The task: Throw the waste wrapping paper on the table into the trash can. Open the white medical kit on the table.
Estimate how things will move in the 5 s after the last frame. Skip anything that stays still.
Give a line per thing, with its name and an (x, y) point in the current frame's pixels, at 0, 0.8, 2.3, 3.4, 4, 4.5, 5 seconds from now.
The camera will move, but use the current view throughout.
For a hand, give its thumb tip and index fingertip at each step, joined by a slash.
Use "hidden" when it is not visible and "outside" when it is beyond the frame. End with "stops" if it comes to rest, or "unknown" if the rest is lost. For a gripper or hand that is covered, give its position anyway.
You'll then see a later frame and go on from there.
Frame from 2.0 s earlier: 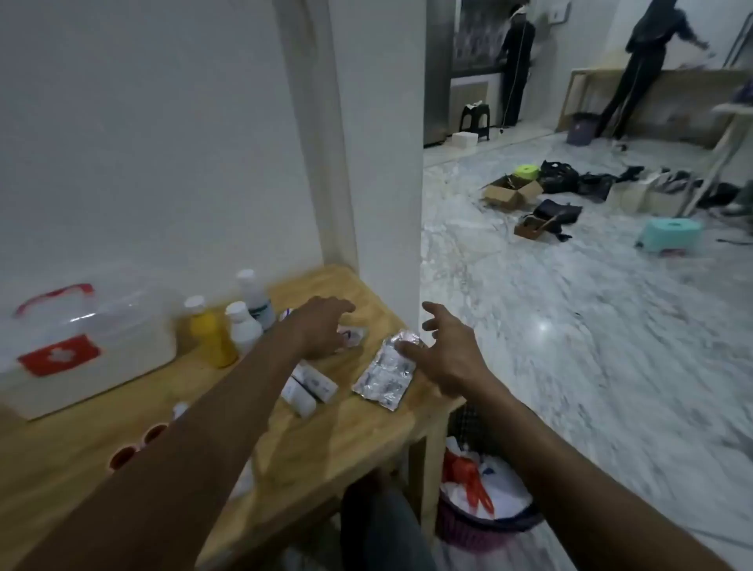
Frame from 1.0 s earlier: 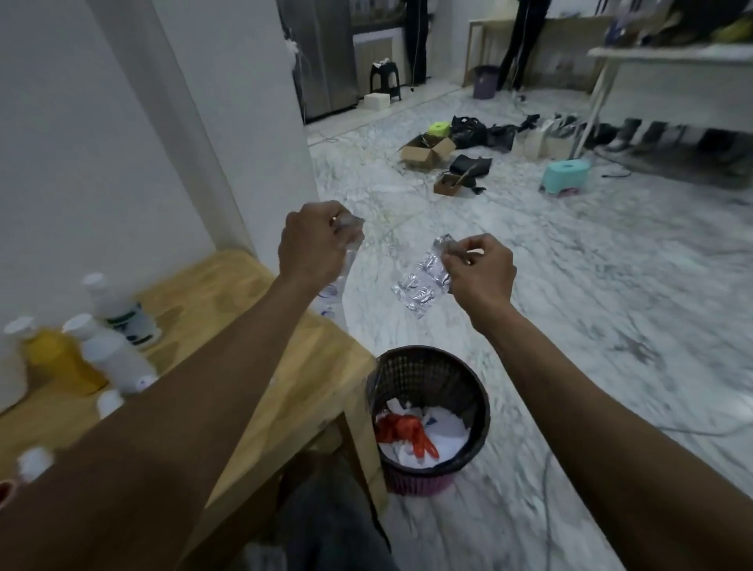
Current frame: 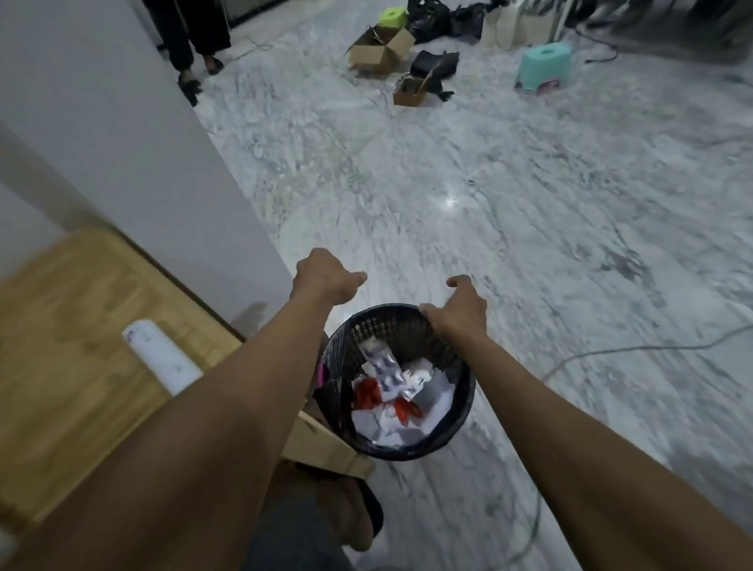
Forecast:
left hand: (367, 268)/(334, 276) (334, 230)/(306, 247) unknown
right hand: (423, 304)/(451, 280) (414, 289)/(434, 265) outside outside outside outside unknown

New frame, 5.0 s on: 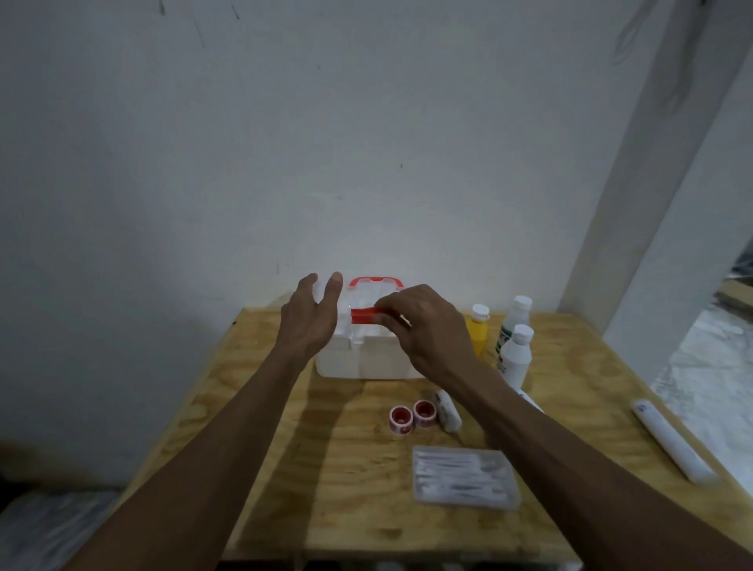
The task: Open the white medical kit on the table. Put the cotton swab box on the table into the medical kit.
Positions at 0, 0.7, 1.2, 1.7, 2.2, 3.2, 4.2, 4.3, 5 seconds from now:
medical kit's clear lid with red handle and latch: (372, 297) (371, 234) (371, 240) stops
clear cotton swab box: (465, 477) (465, 477) (465, 477) (465, 477) (465, 477) (428, 375) hidden hidden hidden
left hand: (336, 273)/(315, 270) (360, 283)/(331, 272) (366, 297)/(341, 282) (367, 299)/(342, 283) (367, 301)/(342, 287) (367, 296)/(343, 289) stops
right hand: (376, 314)/(379, 308) (379, 191)/(383, 182) (383, 181)/(390, 176) (389, 186)/(393, 176) (414, 317)/(410, 302) (396, 359)/(395, 316) (386, 332)/(396, 312) (387, 329)/(397, 313) (383, 275)/(395, 296)

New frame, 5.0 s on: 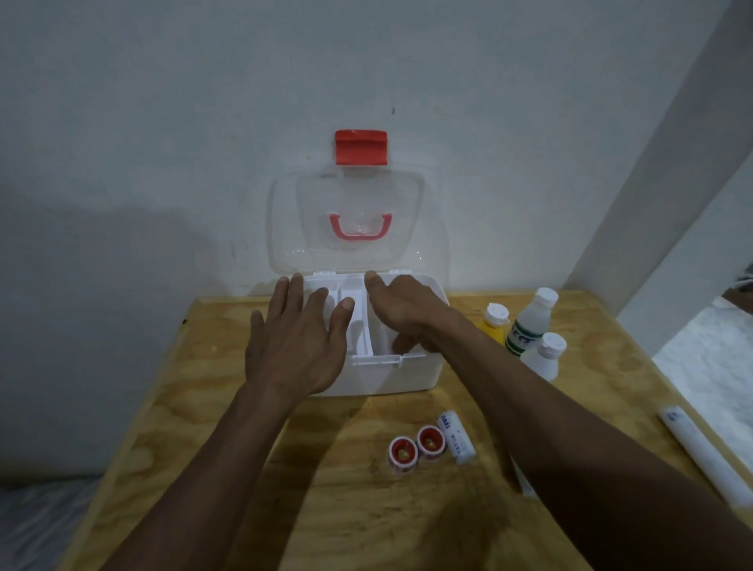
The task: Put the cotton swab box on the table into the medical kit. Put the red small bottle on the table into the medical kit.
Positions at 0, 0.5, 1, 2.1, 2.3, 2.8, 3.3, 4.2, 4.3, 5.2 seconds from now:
small red and white roll: (404, 454) (404, 454) (404, 454) (402, 458) (402, 452) (325, 369) (299, 297) (301, 304) stops
small red and white roll: (431, 443) (431, 443) (431, 443) (424, 440) (426, 437) (397, 350) (324, 282) (323, 294) stops
long white tube: (524, 479) (524, 479) (524, 479) (524, 479) (524, 479) (524, 479) (524, 479) (524, 479) (524, 479) (531, 455)
left hand: (347, 304)/(326, 285) (347, 304)/(326, 285) (344, 305)/(326, 287) (414, 477)/(410, 459) (415, 476)/(410, 456) (329, 387)/(328, 373) (304, 297)/(299, 287) (304, 308)/(301, 294) (305, 306)/(301, 292) (491, 424)/(467, 400)
right hand: (373, 269)/(387, 289) (362, 271)/(365, 297) (366, 270)/(370, 296) (423, 452)/(423, 437) (428, 450)/(425, 443) (392, 360)/(394, 361) (318, 287)/(317, 279) (324, 293)/(321, 281) (333, 291)/(326, 276) (521, 441)/(517, 423)

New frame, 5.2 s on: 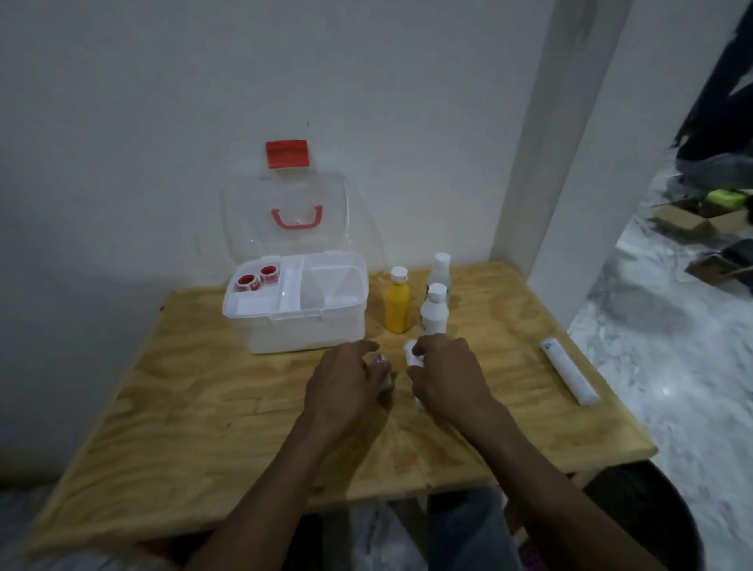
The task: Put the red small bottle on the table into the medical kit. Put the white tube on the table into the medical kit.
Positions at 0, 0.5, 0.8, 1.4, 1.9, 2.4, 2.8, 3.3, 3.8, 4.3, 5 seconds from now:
short white tube with blue print: (384, 371) (379, 373) (310, 333) (253, 288) (264, 297) (258, 300) stops
long white tube: (414, 371) (404, 379) (352, 329) (281, 273) (281, 287) (286, 286) stops
long white tube: (458, 369) (458, 369) (458, 369) (458, 369) (458, 369) (458, 369) (458, 369) (456, 367) (461, 369) (337, 315) (309, 273)
long white tube: (569, 371) (569, 371) (569, 371) (569, 371) (569, 371) (569, 371) (555, 361) (537, 348) (521, 354) (392, 311) (338, 268)
left hand: (388, 353)/(378, 342) (388, 370)/(382, 359) (316, 340)/(307, 321) (254, 292)/(255, 275) (259, 298)/(255, 289) (287, 292)/(280, 277) (446, 359)/(433, 345) (488, 364)/(452, 358) (480, 384)/(452, 344) (349, 326)/(338, 291) (314, 279)/(309, 262)
right hand: (414, 366)/(415, 355) (401, 365)/(406, 351) (354, 328)/(358, 303) (283, 276)/(291, 255) (279, 280)/(287, 263) (320, 284)/(318, 272) (495, 315)/(489, 311) (564, 360)/(561, 351) (533, 344)/(544, 341) (386, 311)/(383, 287) (339, 274)/(331, 257)

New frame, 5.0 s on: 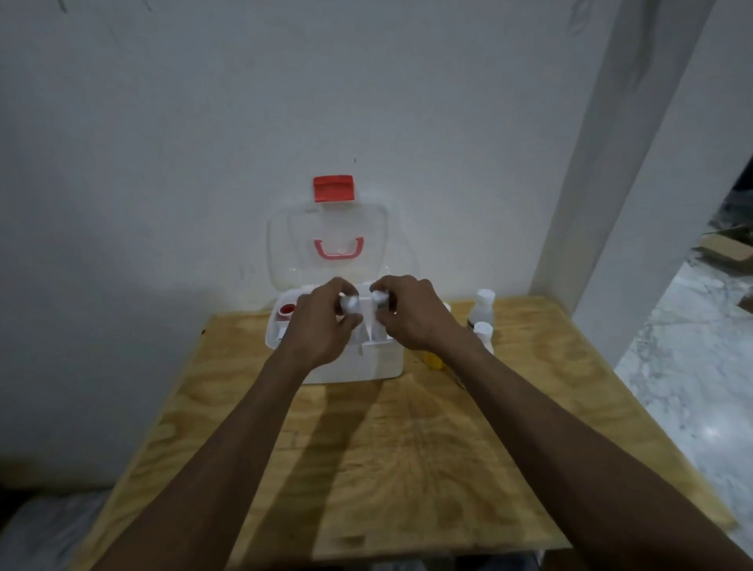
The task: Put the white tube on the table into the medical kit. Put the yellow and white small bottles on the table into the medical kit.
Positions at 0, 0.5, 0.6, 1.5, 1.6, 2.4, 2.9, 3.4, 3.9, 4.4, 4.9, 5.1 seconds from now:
long white tube: (351, 306) (350, 332) hidden hidden hidden (350, 336) stops
long white tube: (380, 301) (368, 330) (369, 337) stops
yellow bottle with white cap: (433, 358) (433, 358) (433, 358) (433, 358) (433, 358) (446, 342) (438, 303) (361, 292) (363, 323) (362, 321) stops
white bottle: (482, 337) (482, 337) (482, 337) (482, 337) (482, 337) (478, 360) (482, 306) (390, 290) (385, 316) stops
white bottle with green label: (481, 310) (481, 310) (481, 310) (481, 310) (481, 310) (481, 310) (481, 310) (481, 310) (481, 310) (481, 310) (481, 310) (476, 339)
left hand: (357, 314)/(353, 296) (355, 322)/(358, 312) (347, 322)/(359, 316) (351, 309)/(357, 300) (360, 302)/(363, 287) (451, 322)/(453, 300) (433, 274)/(433, 254) (355, 268)/(357, 252) (362, 309)/(363, 291) (361, 311)/(363, 285) (334, 300)/(320, 283) (323, 304)/(312, 294)
right hand: (382, 309)/(374, 290) (372, 332)/(365, 313) (372, 332)/(365, 312) (395, 310)/(374, 289) (412, 297)/(392, 274) (475, 338)/(477, 317) (484, 280)/(491, 259) (384, 273)/(390, 255) (374, 312)/(380, 298) (388, 306)/(390, 283) (464, 286)/(464, 260) (480, 306)/(476, 296)

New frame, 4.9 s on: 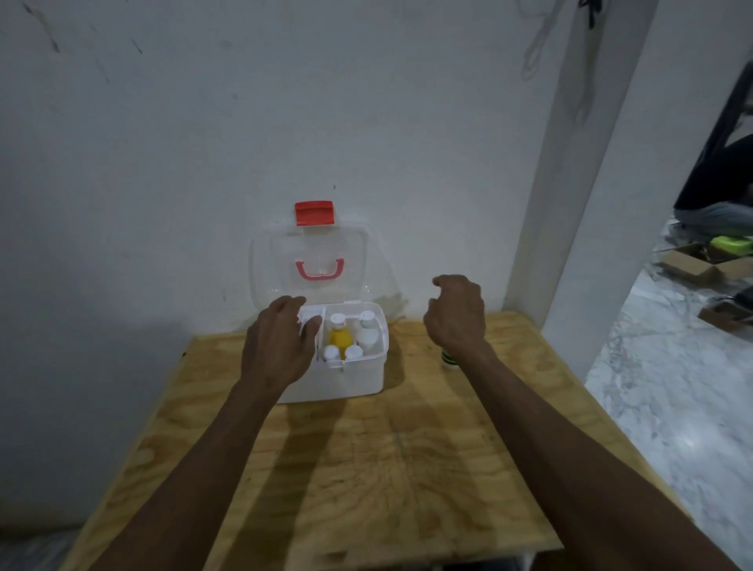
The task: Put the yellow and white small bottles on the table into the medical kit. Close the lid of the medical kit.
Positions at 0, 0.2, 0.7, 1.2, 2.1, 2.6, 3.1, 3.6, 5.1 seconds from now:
medical kit's clear lid with red handle and latch: (313, 265) (313, 265) (313, 265) (313, 265) (313, 265) (313, 265) (313, 263) (315, 279) (320, 335)
white bottle with green label: (449, 356) (450, 354) (400, 281) (343, 299) (349, 320) (349, 314) (349, 314) hidden hidden
left hand: (315, 319)/(302, 303) (305, 324)/(294, 313) (310, 330)/(299, 316) (308, 330)/(300, 316) (308, 331)/(300, 316) (307, 331)/(300, 315) (308, 330)/(301, 315) (284, 319)/(262, 309) (312, 364)/(284, 322)
right hand: (439, 304)/(438, 279) (454, 322)/(451, 313) (405, 253)/(408, 239) (336, 278)/(342, 262) (339, 301)/(343, 291) (330, 232)/(336, 221) (323, 208)/(333, 202) (325, 242)/(326, 242) (324, 358)/(347, 314)

